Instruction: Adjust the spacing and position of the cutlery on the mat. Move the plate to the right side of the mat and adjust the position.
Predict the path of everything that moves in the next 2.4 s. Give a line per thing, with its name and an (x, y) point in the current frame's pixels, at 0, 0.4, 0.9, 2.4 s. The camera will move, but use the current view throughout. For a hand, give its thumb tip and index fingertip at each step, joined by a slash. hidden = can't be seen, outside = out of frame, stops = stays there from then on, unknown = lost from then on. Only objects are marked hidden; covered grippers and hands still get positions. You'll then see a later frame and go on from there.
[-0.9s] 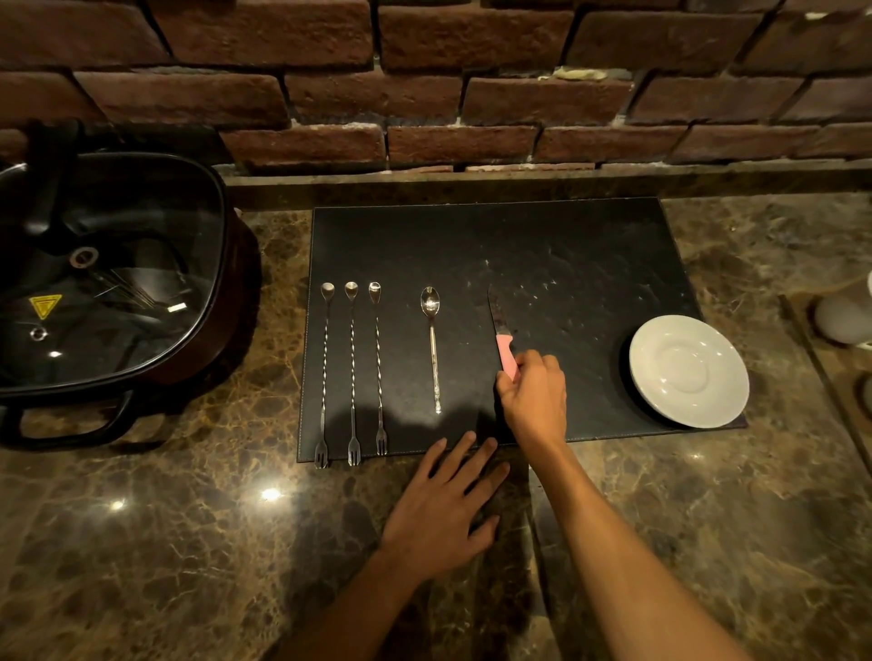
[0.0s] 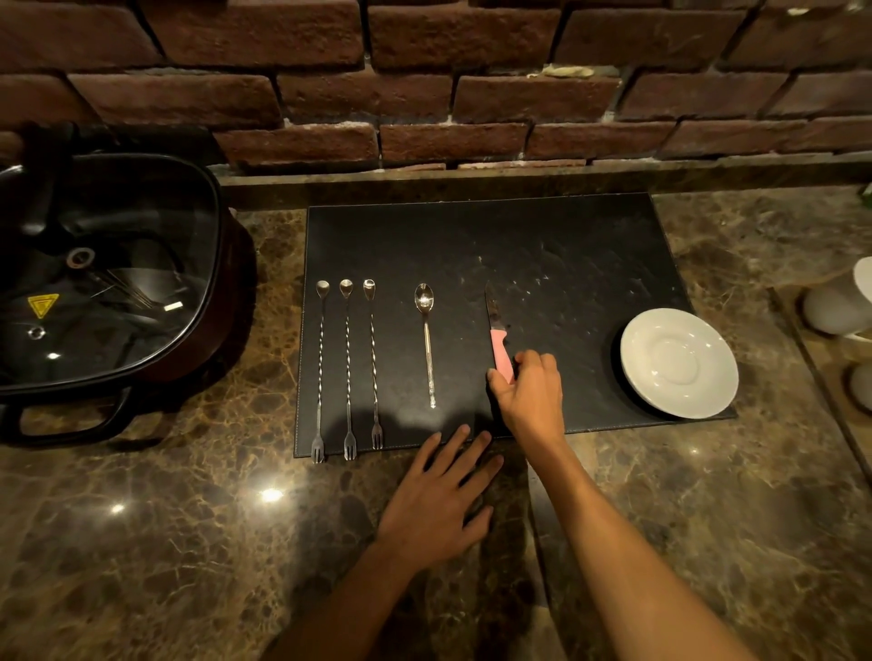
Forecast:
small white plate: (679, 363) (679, 363) (679, 363) (672, 306)
left hand: (487, 509)/(492, 458) (489, 495)/(490, 459) (610, 400)/(588, 380) (623, 315)/(653, 289)
right hand: (494, 368)/(513, 362) (595, 400)/(593, 398) (764, 360)/(753, 360) (716, 312)/(707, 300)

